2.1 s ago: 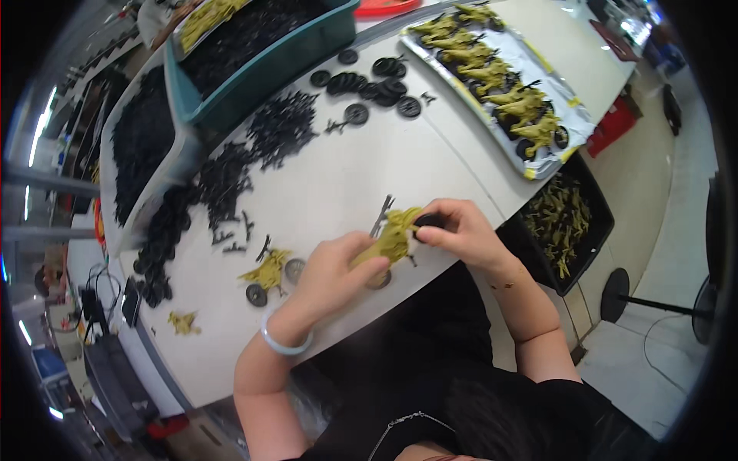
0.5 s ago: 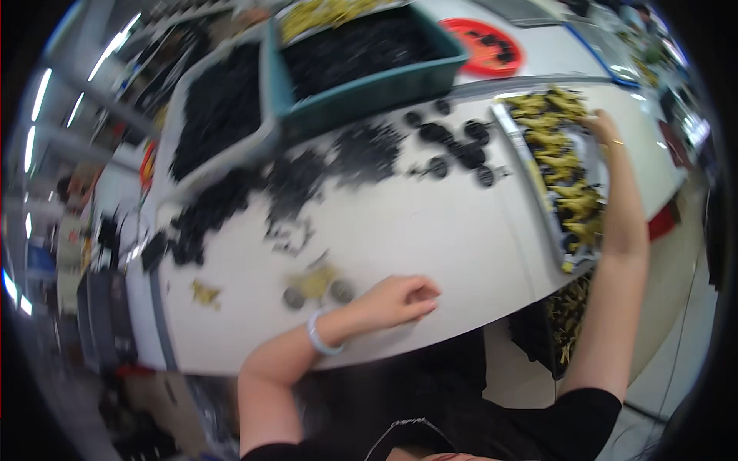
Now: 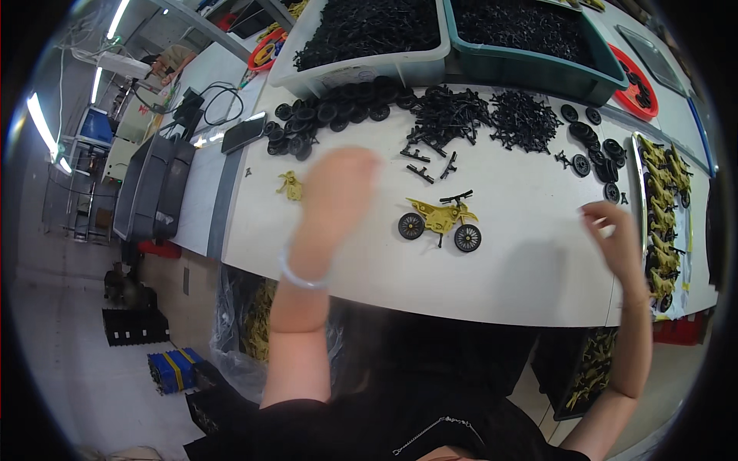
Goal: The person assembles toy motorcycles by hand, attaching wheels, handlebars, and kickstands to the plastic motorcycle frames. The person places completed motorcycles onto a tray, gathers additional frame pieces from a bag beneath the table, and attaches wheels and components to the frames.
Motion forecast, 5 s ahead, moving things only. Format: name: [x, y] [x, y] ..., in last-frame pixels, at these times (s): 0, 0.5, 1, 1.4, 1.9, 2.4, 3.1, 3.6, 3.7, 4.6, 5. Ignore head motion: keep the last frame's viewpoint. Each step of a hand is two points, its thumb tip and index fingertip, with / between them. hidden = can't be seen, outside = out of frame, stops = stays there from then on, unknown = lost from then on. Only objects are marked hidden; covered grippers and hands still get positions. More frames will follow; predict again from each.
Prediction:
yellow toy motorcycle: [441, 217] [442, 216] [463, 227] [468, 225] [470, 227] [468, 227] [470, 231] stops
yellow motorcycle frame half: [291, 186] [302, 186] [382, 237] [383, 255] [462, 227] [465, 226] [467, 229] [467, 230] [467, 229] hidden hidden
left hand: [374, 176]/[373, 170] [316, 185]/[295, 167] [362, 252]/[369, 204] [359, 270]/[364, 243] [443, 251]/[445, 221] [455, 247]/[454, 221] [464, 249]/[462, 220] [466, 244]/[455, 206] [467, 245]/[449, 197] [470, 247]/[467, 215] [470, 251]/[469, 215]
right hand: [592, 218]/[589, 208] [477, 209]/[482, 209] [491, 212]/[496, 213] [491, 211]/[495, 211] [521, 191]/[522, 191] [476, 269]/[492, 266] [481, 259]/[489, 264] [481, 260]/[490, 267] [486, 261]/[491, 268] [486, 265]/[493, 271] [483, 267]/[491, 271]

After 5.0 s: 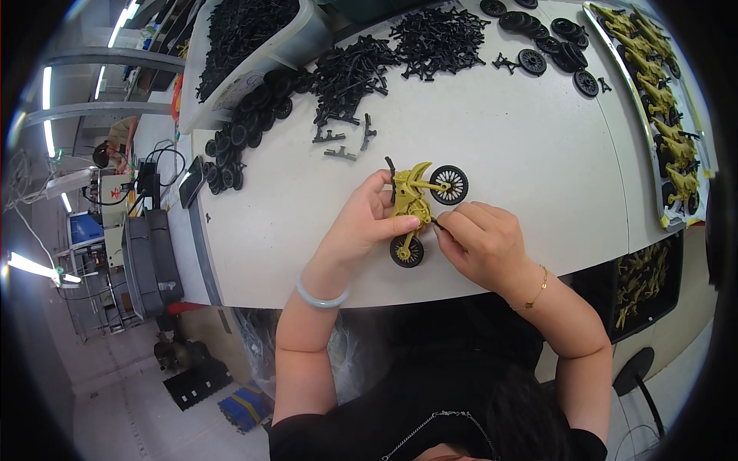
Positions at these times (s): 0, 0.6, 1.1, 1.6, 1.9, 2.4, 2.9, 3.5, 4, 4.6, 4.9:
yellow toy motorcycle: [412, 204] [428, 226] [434, 231] [434, 243] [429, 241] [431, 240] [420, 214] [413, 219] [412, 219] [410, 216] [415, 212]
left hand: [420, 223]/[412, 178] [438, 248]/[425, 202] [443, 251]/[426, 208] [422, 221]/[427, 215] [418, 216]/[415, 214] [429, 227]/[428, 209] [422, 229]/[429, 205] [420, 233]/[428, 207] [425, 234]/[428, 206] [424, 233]/[427, 204] [420, 236]/[423, 175]
right hand: [448, 232]/[457, 235] [453, 207]/[464, 192] [434, 212]/[442, 209] [444, 214]/[444, 212] [439, 217]/[438, 212] [439, 215]/[441, 214] [448, 238]/[465, 212] [441, 241]/[447, 234] [444, 248]/[445, 241] [440, 244]/[440, 232] [450, 226]/[462, 204]

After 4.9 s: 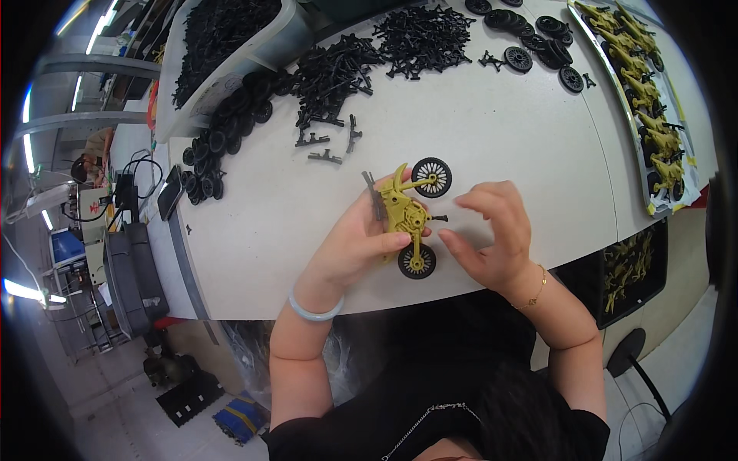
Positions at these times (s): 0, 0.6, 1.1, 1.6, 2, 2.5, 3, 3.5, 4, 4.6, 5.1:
yellow toy motorcycle: [406, 214] [441, 234] [634, 103] [630, 51] [615, 40] hidden hidden hidden hidden hidden hidden
bunch of yellow frame pieces: hidden hidden hidden hidden hidden hidden hidden hidden hidden [215, 365] [291, 110]
left hand: [413, 238]/[411, 176] [405, 249]/[404, 227] [407, 227]/[408, 194] [392, 204]/[398, 186] [390, 207]/[397, 189] [390, 237]/[384, 222] [298, 316]/[273, 313] [300, 289]/[291, 280] [303, 289]/[289, 278] [205, 372]/[196, 352] [241, 146]/[217, 125]
right hand: [444, 227]/[456, 204] [472, 236]/[472, 214] [655, 125]/[648, 98] [649, 62]/[644, 59] [639, 49]/[639, 51] [603, 155]/[592, 131] [559, 176]/[549, 164] [566, 176]/[558, 167] [560, 181]/[554, 172] [538, 197]/[534, 191] [539, 196]/[532, 190]

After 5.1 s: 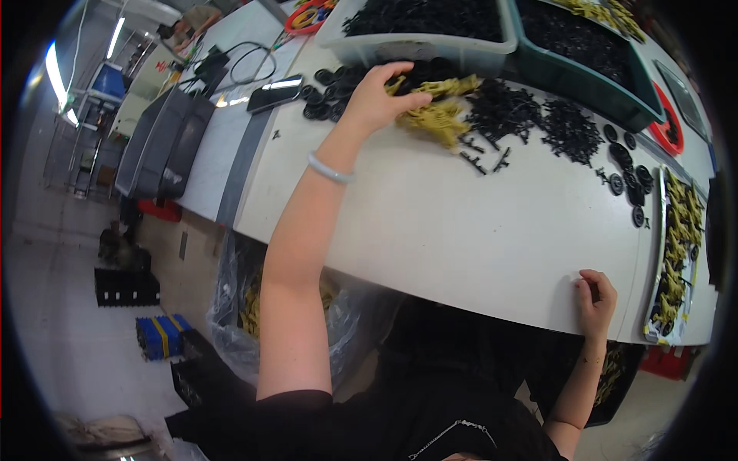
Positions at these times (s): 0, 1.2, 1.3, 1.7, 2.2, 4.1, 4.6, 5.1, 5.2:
bunch of yellow frame pieces: [436, 106] [419, 113] stops
left hand: [425, 103]/[405, 72] [329, 260]/[314, 239] [329, 259]/[314, 238] [329, 259]/[317, 241] [316, 269]/[309, 254] unknown
right hand: [584, 284]/[582, 278] [599, 284]/[599, 277] [599, 284]/[598, 277] [597, 285]/[596, 277] [595, 284]/[594, 277] [597, 288]/[597, 280] [608, 293]/[607, 285] stops

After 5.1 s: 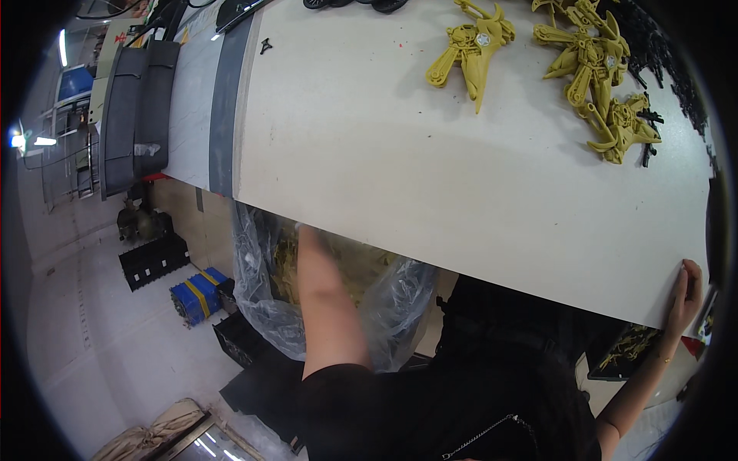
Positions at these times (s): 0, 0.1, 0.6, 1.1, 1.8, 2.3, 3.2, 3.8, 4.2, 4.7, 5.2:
bunch of yellow frame pieces: hidden hidden [298, 219] [210, 187] outside stops
bunch of yellow frame pieces: hidden hidden hidden hidden hidden hidden hidden [326, 237] [223, 205] outside outside
left hand: [307, 185]/[304, 184] [308, 184]/[306, 183] [291, 211]/[290, 209] [169, 222]/[176, 153] [252, 258]/[286, 211] [378, 214]/[361, 190] [401, 208]/[386, 182] [338, 252]/[328, 224] [226, 266]/[205, 189] unknown
right hand: [685, 276]/[687, 265] [686, 275]/[686, 264] [682, 276]/[682, 261] [676, 276]/[679, 265] [679, 268]/[678, 257] [679, 266]/[678, 254] [679, 269]/[679, 260] [674, 274]/[679, 266] [674, 273]/[679, 265] [672, 273]/[676, 267] [628, 218]/[629, 209]

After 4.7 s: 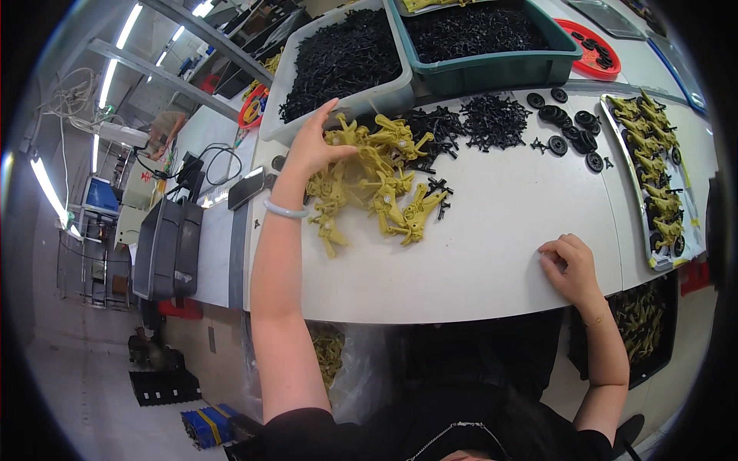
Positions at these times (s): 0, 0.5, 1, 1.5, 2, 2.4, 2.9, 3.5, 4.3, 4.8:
yellow motorcycle frame piece: [420, 213] [423, 212] [454, 229] [488, 235] [516, 197] [555, 189] [554, 189] [564, 202] [549, 196] [549, 196]
yellow motorcycle frame piece: hidden hidden hidden [396, 202] [396, 202] [396, 202] [396, 202] [396, 202] [396, 202] [437, 199]
left hand: [354, 153]/[338, 105] [380, 233]/[398, 209] [381, 228]/[397, 203] [475, 251]/[487, 235] [501, 228]/[509, 215] [532, 225]/[566, 202] [543, 209]/[563, 190] [561, 195]/[567, 193] [363, 198]/[356, 192] [445, 231]/[459, 208]
right hand: [548, 260]/[547, 253] [441, 254]/[436, 249] [498, 238]/[494, 236] [512, 241]/[514, 226] [549, 224]/[552, 221] [566, 233]/[567, 231] [567, 216]/[578, 211] [569, 220]/[579, 221] [573, 218]/[580, 216] [574, 211]/[582, 211]

